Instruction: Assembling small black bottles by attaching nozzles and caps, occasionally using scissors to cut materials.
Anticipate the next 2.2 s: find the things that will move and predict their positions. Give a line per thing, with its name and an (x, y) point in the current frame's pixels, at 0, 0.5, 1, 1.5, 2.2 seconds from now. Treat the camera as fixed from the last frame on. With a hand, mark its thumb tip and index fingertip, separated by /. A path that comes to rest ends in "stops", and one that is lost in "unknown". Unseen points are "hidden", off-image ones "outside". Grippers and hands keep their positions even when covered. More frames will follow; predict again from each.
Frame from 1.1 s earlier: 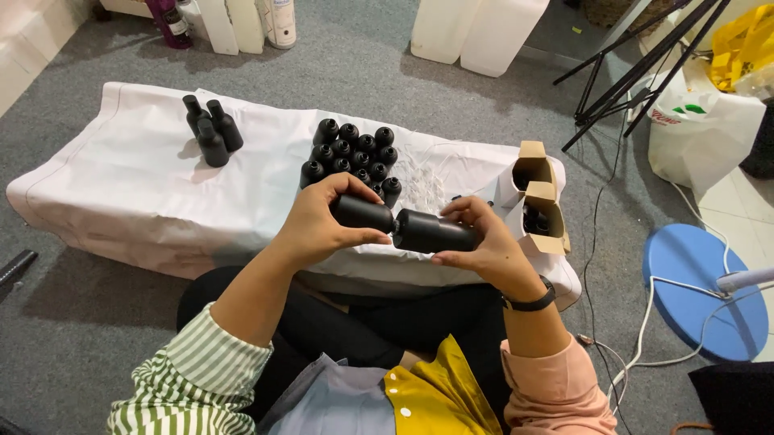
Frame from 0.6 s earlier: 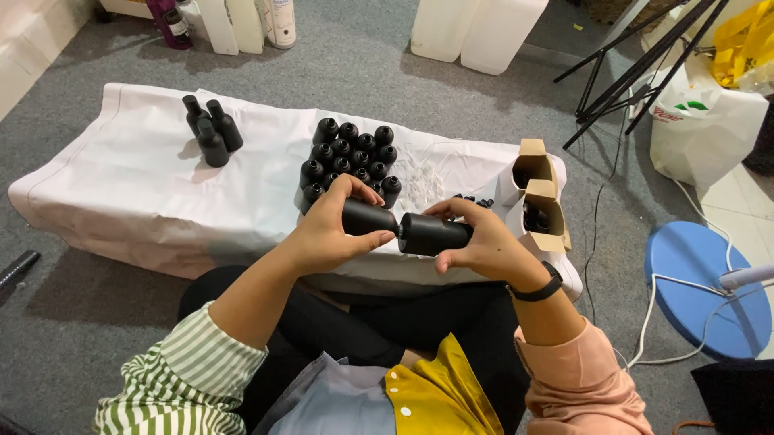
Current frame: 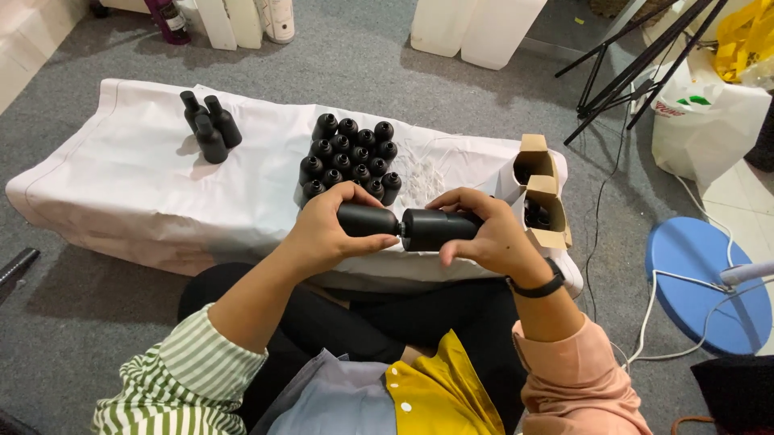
small black bottle: (366, 221) (360, 226) (364, 229) (356, 217) (354, 186)
black cylindrical capping tool: (441, 230) (437, 229) (436, 231) (416, 241) (406, 232)
left hand: (393, 246)/(377, 213) (398, 231)/(371, 218) (400, 232)/(373, 219) (386, 221)/(357, 205) (365, 168)/(353, 155)
right hand: (432, 262)/(431, 206) (439, 195)/(429, 206) (439, 195)/(430, 204) (430, 211)/(412, 222) (402, 253)/(408, 212)

